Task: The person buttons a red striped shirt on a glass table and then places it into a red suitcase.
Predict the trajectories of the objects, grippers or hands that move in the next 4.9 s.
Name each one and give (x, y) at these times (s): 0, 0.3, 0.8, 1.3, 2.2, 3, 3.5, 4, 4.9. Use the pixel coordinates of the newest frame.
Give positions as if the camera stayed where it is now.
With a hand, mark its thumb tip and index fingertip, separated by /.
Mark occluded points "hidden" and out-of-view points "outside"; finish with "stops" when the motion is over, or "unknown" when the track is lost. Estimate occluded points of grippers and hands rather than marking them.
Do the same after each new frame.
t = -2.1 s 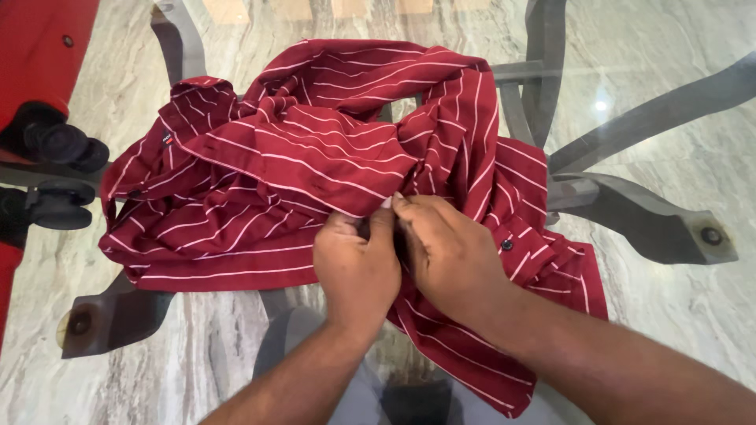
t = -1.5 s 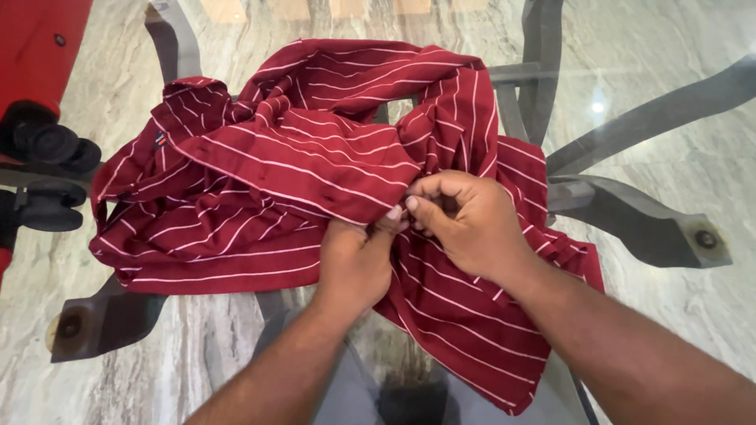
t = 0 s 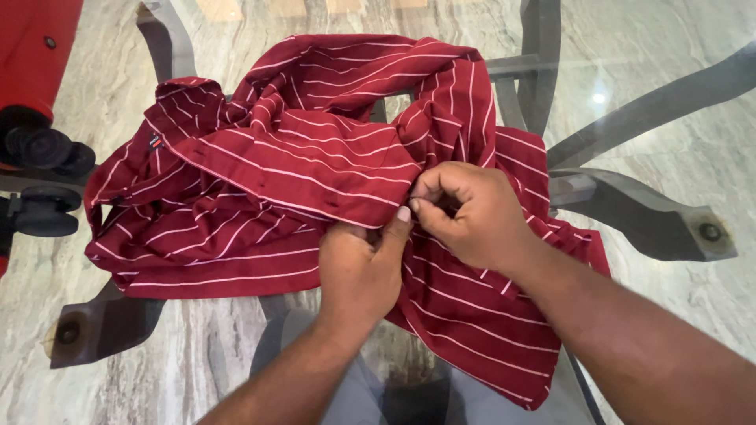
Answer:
red shirt with white stripes: (331, 189) (335, 190) (336, 188) (304, 182) stops
left hand: (407, 210)/(406, 210) (401, 213)/(396, 239) (402, 211)/(388, 260) (208, 152)/(210, 132) (390, 201)/(377, 212) (406, 215)/(398, 211) (409, 219)/(406, 204) (412, 220)/(403, 194) (405, 210)/(390, 188)
right hand: (416, 206)/(422, 198) (409, 210)/(415, 204) (409, 207)/(407, 199) (433, 188)/(433, 148) (468, 200)/(470, 182) (419, 228)/(425, 216) (422, 225)/(428, 212) (421, 222)/(430, 221) (410, 216)/(409, 205)

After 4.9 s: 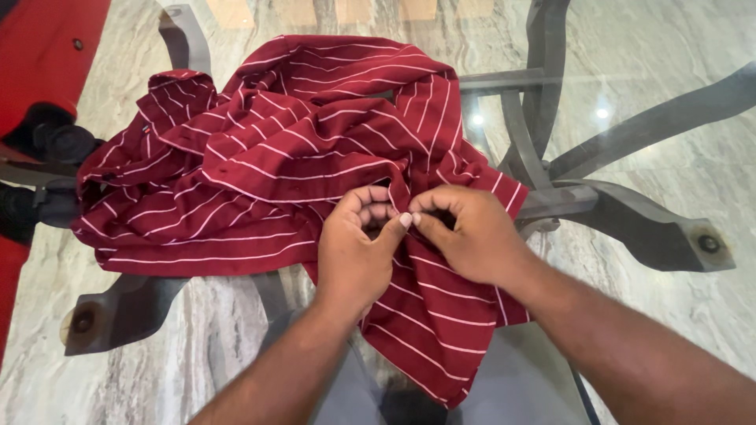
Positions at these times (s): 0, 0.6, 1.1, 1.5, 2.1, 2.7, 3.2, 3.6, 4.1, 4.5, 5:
red shirt with white stripes: (317, 183) (338, 181) (428, 227) (431, 236) (395, 227) (400, 237) (404, 254) (399, 262) (386, 262) (378, 262) (371, 256)
left hand: (409, 215)/(395, 193) (406, 264)/(410, 255) (298, 245)/(305, 230) (392, 264)/(390, 236) (221, 184)/(236, 209) (344, 121)/(337, 126) (357, 209)/(350, 192) (364, 188)/(360, 176) (325, 128)/(336, 160) (362, 189)/(353, 182) (370, 178)/(365, 164)
right hand: (414, 221)/(413, 211) (554, 163)/(551, 152) (695, 57)/(695, 42) (440, 209)/(454, 148) (664, 148)/(647, 130) (473, 212)/(497, 234) (495, 163)/(494, 159) (433, 221)/(447, 183) (404, 241)/(424, 217) (411, 209)/(452, 192) (413, 220)/(424, 159)

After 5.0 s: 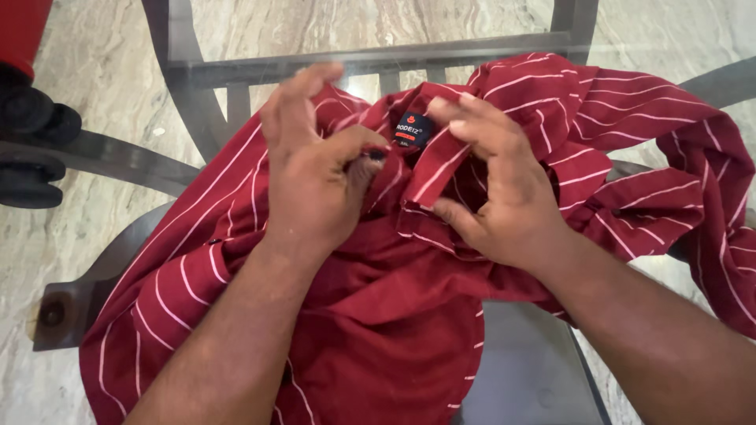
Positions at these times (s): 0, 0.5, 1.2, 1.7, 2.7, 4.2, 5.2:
red shirt with white stripes: (384, 248) (385, 254) (393, 266) (393, 265) (405, 267) stops
left hand: (383, 159)/(379, 143) (397, 193)/(371, 199) (423, 220)/(415, 202) (418, 213)/(423, 175) (431, 207)/(432, 188) (426, 216)/(429, 187) (424, 208)/(428, 176)
right hand: (430, 206)/(448, 138) (446, 199)/(459, 199) (427, 219)/(429, 196) (429, 212)/(433, 205) (439, 219)/(447, 207) (458, 165)/(444, 181) (439, 201)/(447, 190)

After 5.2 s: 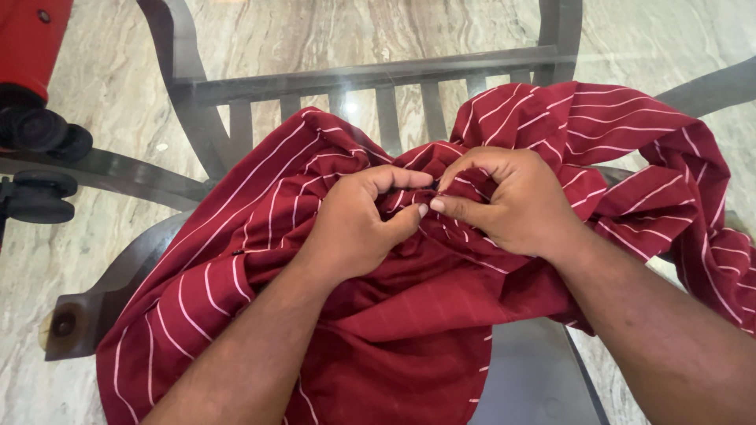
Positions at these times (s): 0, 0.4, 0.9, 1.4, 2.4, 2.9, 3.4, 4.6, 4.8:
red shirt with white stripes: (404, 269) (404, 268) (407, 271) (408, 273) (393, 220) (373, 210) (362, 221) (382, 222) (401, 222)
left hand: (423, 211)/(426, 179) (420, 201)/(424, 187) (423, 199)/(424, 189) (425, 205)/(426, 201) outside (461, 363)/(454, 289) (310, 312)/(308, 272) (302, 242)/(305, 251) (325, 292)/(314, 301)
right hand: (438, 204)/(445, 193) (436, 203)/(444, 193) (441, 203)/(449, 190) (442, 213)/(447, 191) (559, 128)/(586, 114) (625, 146)/(604, 132) outside/(544, 286) (446, 247)/(421, 152) (506, 231)/(462, 188)

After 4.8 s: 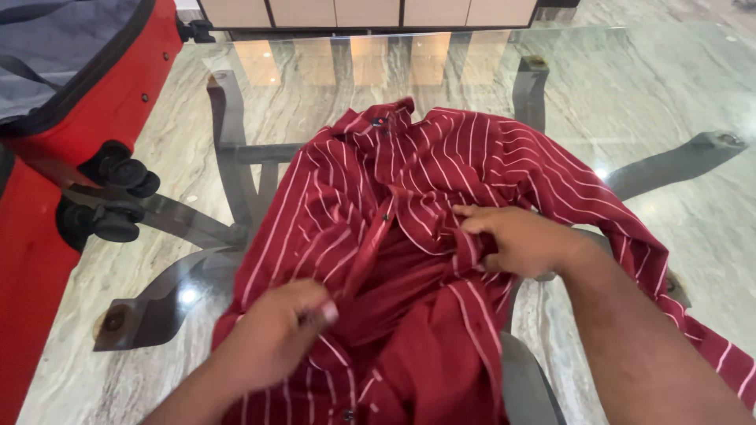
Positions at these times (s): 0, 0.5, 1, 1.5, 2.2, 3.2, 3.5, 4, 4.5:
red shirt with white stripes: (396, 254) (406, 263) (423, 249) (424, 239) stops
left hand: (329, 308)/(319, 318) (362, 252)/(364, 251) (406, 218)/(385, 208) (411, 200)/(401, 183) (409, 200)/(401, 187) (412, 198)/(412, 183) (412, 197)/(413, 183) (407, 195)/(409, 183) (406, 191)/(405, 181)
right hand: (486, 266)/(448, 229) (419, 226)/(437, 202) (441, 195)/(449, 196) (428, 192)/(429, 202) (430, 189)/(426, 189) (423, 195)/(420, 188) stops

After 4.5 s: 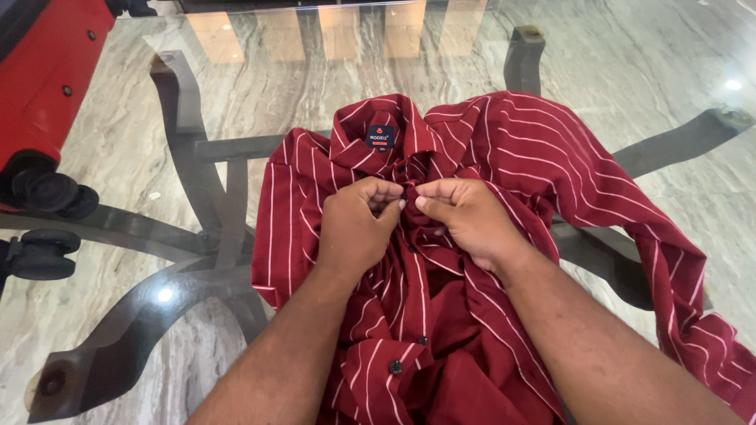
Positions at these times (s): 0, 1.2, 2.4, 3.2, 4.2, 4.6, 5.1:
red shirt with white stripes: (421, 257) (422, 257) (397, 243) (398, 251) stops
left hand: (401, 202)/(399, 190) (403, 199)/(401, 179) (352, 170)/(340, 126) (384, 234)/(374, 222) (388, 225)/(379, 214) stops
right hand: (422, 203)/(413, 197) (412, 209)/(411, 197) (415, 240)/(413, 181) (395, 224)/(400, 226) (407, 221)/(412, 214) (402, 217)/(400, 212) (399, 224)/(395, 217)

